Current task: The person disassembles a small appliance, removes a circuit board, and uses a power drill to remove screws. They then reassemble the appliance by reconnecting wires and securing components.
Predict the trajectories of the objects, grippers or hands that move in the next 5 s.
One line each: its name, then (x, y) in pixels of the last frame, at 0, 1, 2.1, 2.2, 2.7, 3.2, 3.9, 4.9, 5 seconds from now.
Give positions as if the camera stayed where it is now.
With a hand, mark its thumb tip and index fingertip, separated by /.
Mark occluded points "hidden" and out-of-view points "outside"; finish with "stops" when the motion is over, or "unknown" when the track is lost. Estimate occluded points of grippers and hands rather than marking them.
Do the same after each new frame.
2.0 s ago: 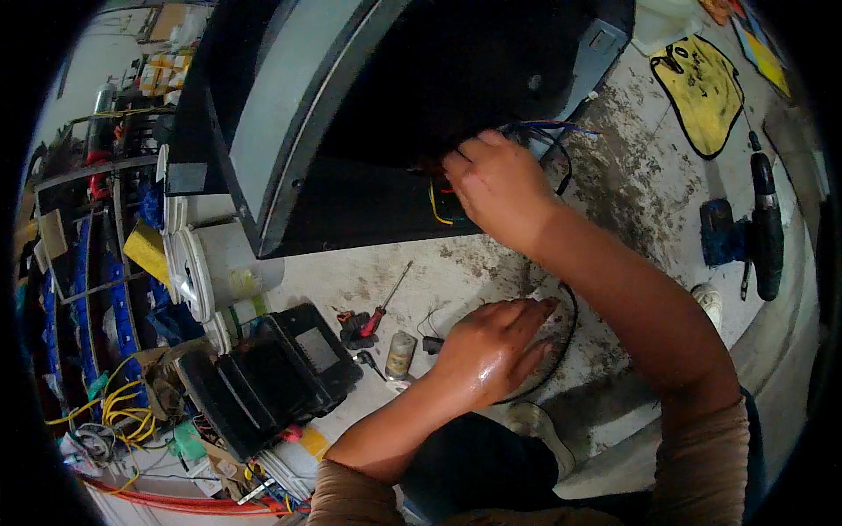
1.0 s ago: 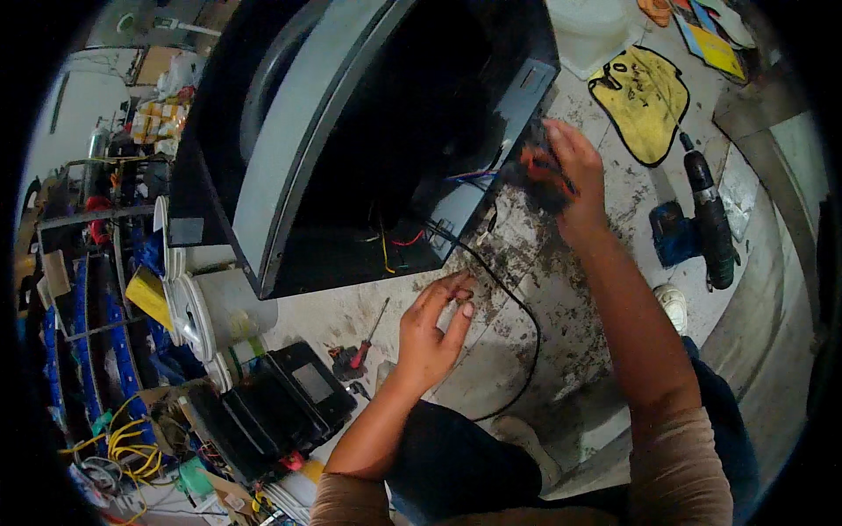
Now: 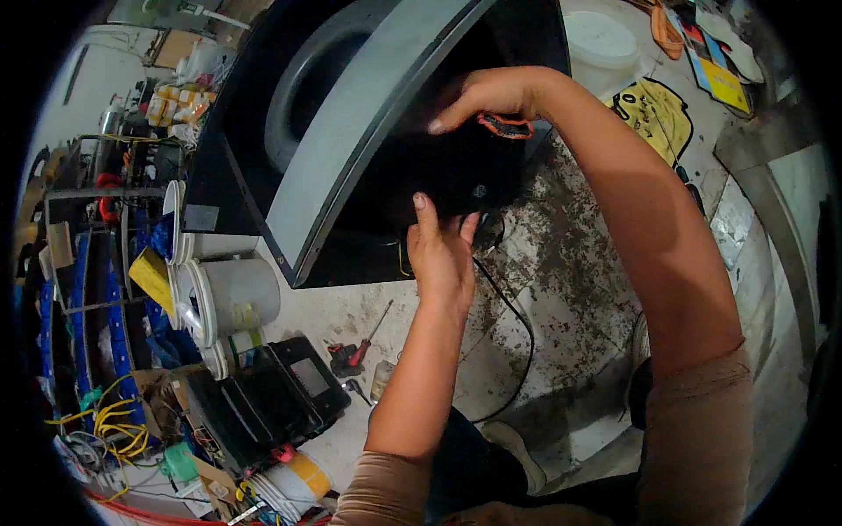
black plastic box cover: (454, 160) (458, 152) (440, 204) (490, 215) (536, 280) (522, 287) (517, 290) (536, 298) (536, 298)
gray work glove with orange cuff: (505, 126) (551, 161) (512, 203) (550, 246) (565, 341) (686, 253) (592, 326) (552, 322) (551, 323)
left hand: (415, 197)/(437, 185) (421, 192)/(450, 166) (406, 201)/(457, 169) (404, 218)/(464, 185) (448, 296)/(552, 238) (435, 281)/(533, 228) (437, 282)/(510, 243) (475, 280)/(532, 264) (477, 281)/(532, 267)
right hand: (431, 134)/(448, 134) (526, 116)/(509, 101) (526, 302)/(500, 290) (553, 333)/(539, 322) (557, 409)/(549, 395) (694, 256)/(692, 222) (598, 358)/(582, 326) (559, 380)/(551, 367) (557, 381)/(548, 368)

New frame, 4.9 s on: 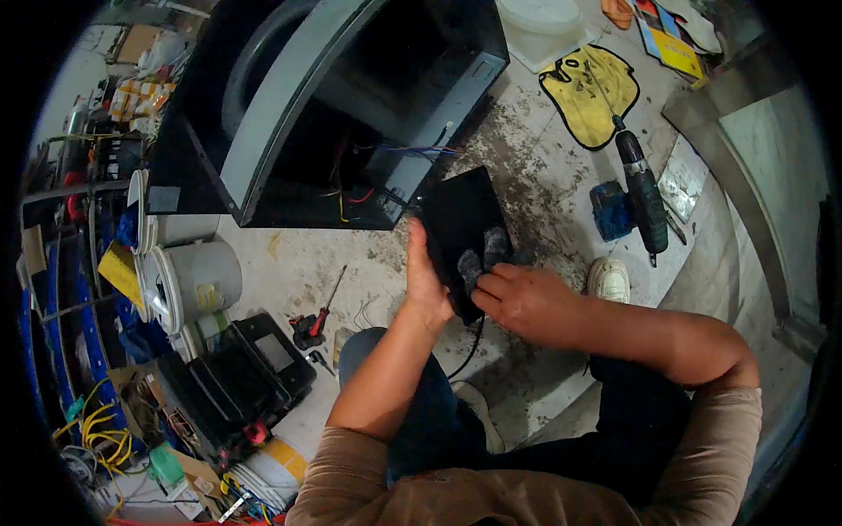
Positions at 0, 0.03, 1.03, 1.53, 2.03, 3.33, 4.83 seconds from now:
black plastic box cover: (466, 230) (466, 230) (410, 289) (379, 316) (387, 332) stops
gray work glove with orange cuff: (488, 258) (487, 259) (513, 252) (421, 226) hidden hidden (353, 201)
yellow, red and white wire bundle: (345, 191) (345, 191) (345, 191) (345, 191) (345, 191) (345, 191) (375, 163)
left hand: (407, 217)/(464, 204) (409, 218)/(465, 207) (416, 293)/(413, 266) (376, 325)/(361, 291) (259, 161)/(250, 117) (268, 164)/(245, 118) (269, 165)/(248, 118)
right hand: (501, 316)/(491, 303) (500, 318)/(489, 304) (512, 253)/(501, 237) (418, 218)/(423, 207) (359, 183)/(357, 177) (363, 192)/(356, 186) (359, 200)/(355, 177)

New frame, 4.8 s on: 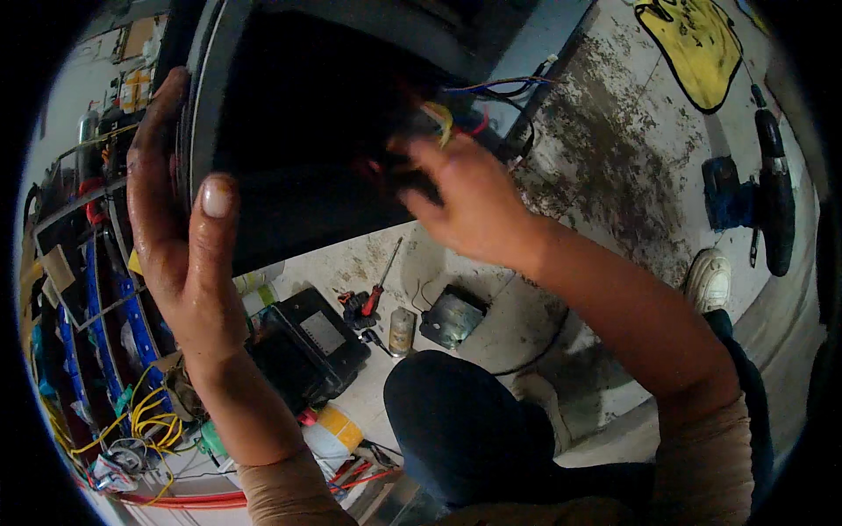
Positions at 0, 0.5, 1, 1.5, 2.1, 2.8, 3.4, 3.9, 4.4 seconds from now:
gray work glove with orange cuff: (405, 174) (386, 158) (389, 141) (402, 148) (409, 141) (493, 112) (484, 108) (470, 301) (470, 301)
yellow, red and white wire bundle: (445, 121) (428, 111) (422, 92) (429, 112) (424, 113) (429, 78) (424, 85) (374, 166) hidden
left hand: (207, 170)/(172, 85) (229, 175)/(174, 87) (226, 176)/(176, 83) (229, 179)/(174, 82) (242, 189)/(184, 82) (250, 175)/(188, 79) (245, 168)/(184, 77) (187, 326)/(175, 254) (360, 345)/(361, 334)
right hand: (416, 176)/(406, 140) (426, 163)/(408, 149) (422, 154)/(419, 154) (440, 167)/(434, 161) (436, 165)/(433, 159) (416, 147)/(390, 93) (420, 172)/(386, 139) (496, 357)/(457, 323) (642, 309)/(605, 284)

